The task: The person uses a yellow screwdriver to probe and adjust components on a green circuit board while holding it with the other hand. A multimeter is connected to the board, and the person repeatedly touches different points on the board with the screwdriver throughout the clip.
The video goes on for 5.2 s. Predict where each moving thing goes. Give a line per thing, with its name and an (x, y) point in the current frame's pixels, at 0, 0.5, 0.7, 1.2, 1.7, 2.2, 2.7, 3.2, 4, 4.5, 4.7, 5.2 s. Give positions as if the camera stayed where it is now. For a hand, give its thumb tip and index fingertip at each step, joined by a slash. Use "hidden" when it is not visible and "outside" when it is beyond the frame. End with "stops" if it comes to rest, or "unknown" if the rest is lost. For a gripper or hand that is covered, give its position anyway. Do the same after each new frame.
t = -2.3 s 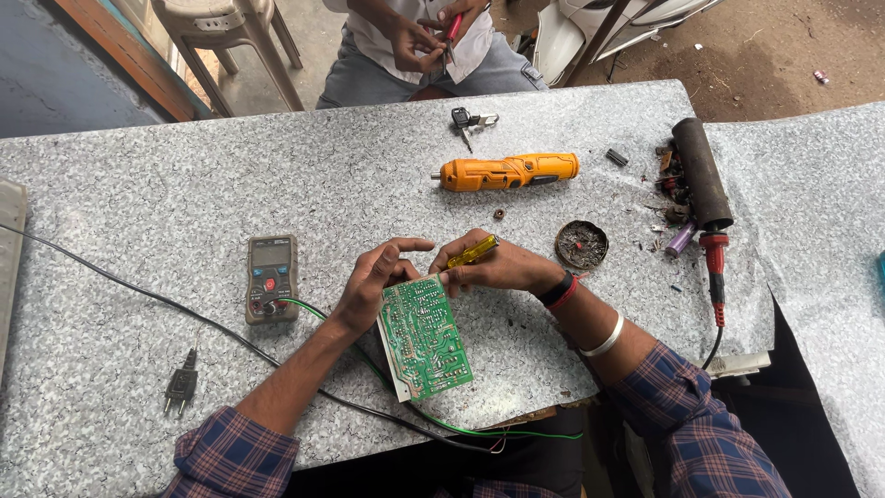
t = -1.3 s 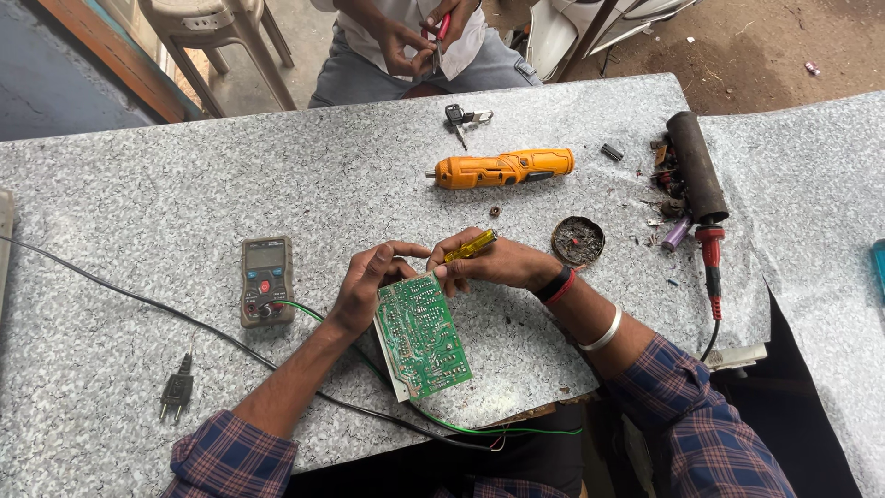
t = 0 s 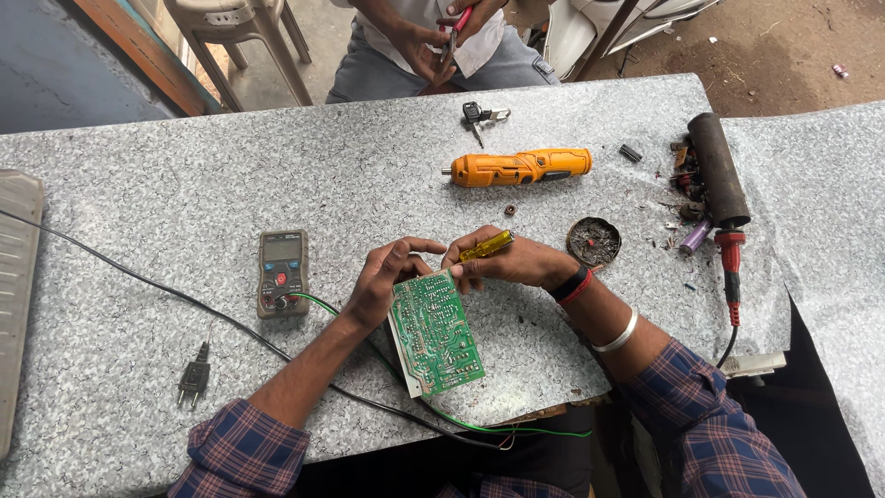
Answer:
yellow-handled screwdriver: (480, 249) (478, 250) (479, 250) (480, 252) (481, 254) (476, 258) (468, 263) (468, 264) (471, 258) (476, 257) stops
green circuit board: (436, 332) (435, 333) (436, 333) (435, 336) (435, 336) (432, 341) (421, 343) (422, 343) (425, 341) (429, 337) (432, 336) (437, 335)
left hand: (399, 246)/(438, 252) (403, 247)/(440, 253) (405, 249)/(441, 253) (403, 251)/(442, 255) (402, 250)/(441, 256) (399, 251)/(437, 257) (386, 253)/(428, 260) (387, 253)/(426, 259) (409, 269)/(425, 261) (427, 283)/(415, 297) (429, 281)/(418, 297) (435, 288)/(421, 297)
right hand: (452, 272)/(449, 282) (453, 272)/(451, 282) (453, 272)/(450, 282) (453, 276)/(448, 285) (455, 283)/(448, 285) (453, 288)/(445, 288) (448, 296)/(435, 292) (446, 296)/(436, 292) (455, 283)/(443, 288) (449, 283)/(446, 285) (452, 281)/(447, 283) (456, 279)/(452, 281)

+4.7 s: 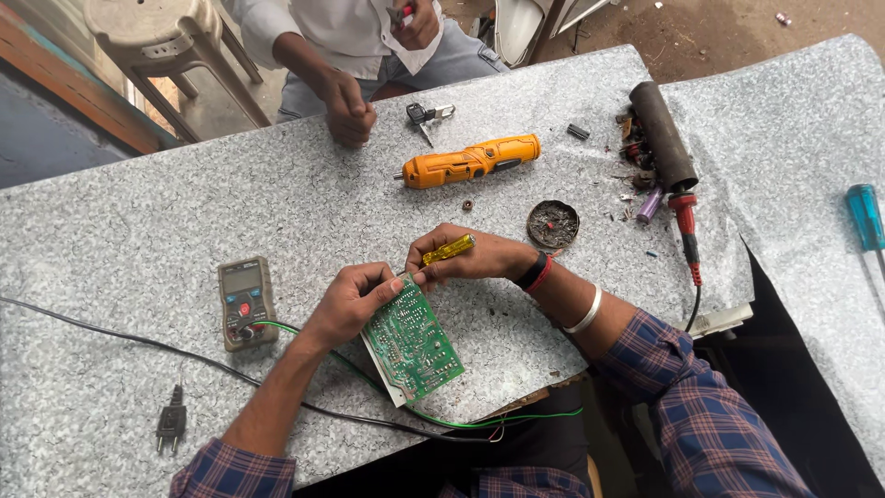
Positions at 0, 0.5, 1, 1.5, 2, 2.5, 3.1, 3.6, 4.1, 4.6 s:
green circuit board: (411, 339) (415, 337) (425, 336) (425, 338) (427, 333) (425, 330) (426, 329) (426, 334) (425, 339) (429, 330)
left hand: (399, 285)/(392, 302) (406, 291)/(395, 301) (412, 320)/(423, 296) (413, 319)/(420, 304) (413, 316)/(421, 299) (418, 315)/(428, 294) (416, 312)/(426, 293) (412, 315)/(424, 299) (412, 315)/(427, 287) (411, 313)/(427, 274)

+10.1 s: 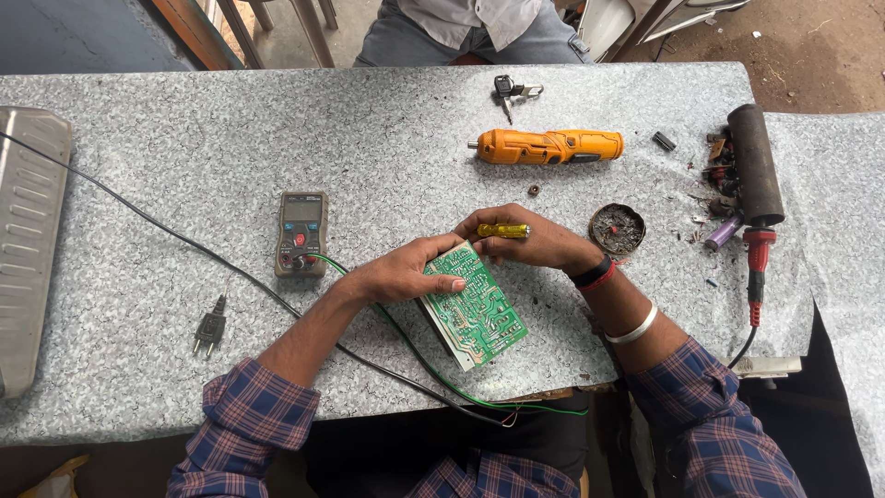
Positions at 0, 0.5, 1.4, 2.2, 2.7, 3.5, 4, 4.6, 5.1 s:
yellow-handled screwdriver: (496, 230) (496, 230) (496, 230) (513, 207) stops
right hand: (477, 250)/(456, 239) (477, 250)/(455, 239) (476, 250)/(456, 240) (512, 175)/(473, 222) stops

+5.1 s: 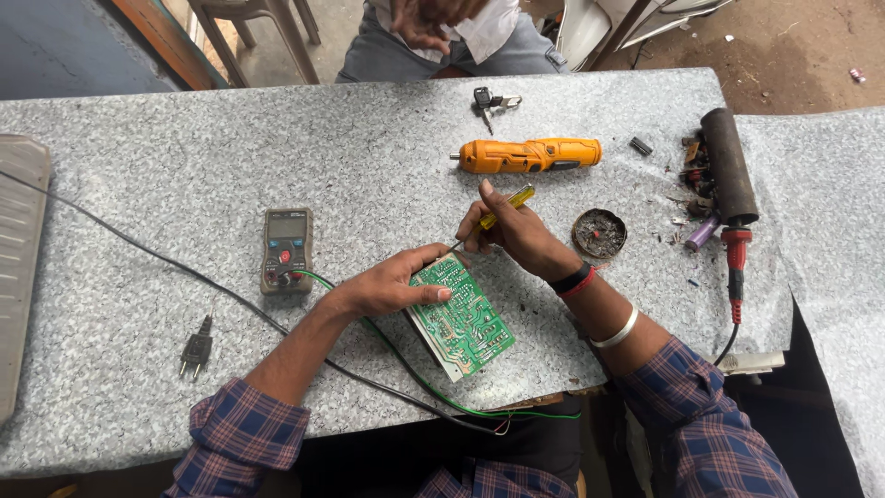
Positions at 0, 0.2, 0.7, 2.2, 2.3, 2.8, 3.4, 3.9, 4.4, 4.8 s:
green circuit board: (458, 317) (459, 318) (458, 318) (458, 323) (458, 323) (458, 323) (456, 323) (452, 327) (443, 331) (443, 331)
left hand: (450, 296)/(464, 267) (448, 296)/(464, 265) (448, 297)/(456, 274) (449, 301)/(457, 279) (449, 301)/(457, 277) (450, 299)/(458, 275) (449, 297)/(458, 276) (445, 304)/(453, 286) (438, 306)/(444, 290) (437, 306)/(443, 288)
right hand: (489, 185)/(463, 236) (493, 183)/(465, 233) (492, 185)/(465, 233) (490, 186)/(475, 233) (489, 186)/(476, 231) (493, 184)/(477, 231) (487, 190)/(475, 237) (480, 196)/(470, 243) (471, 199)/(455, 251) (472, 198)/(455, 249)

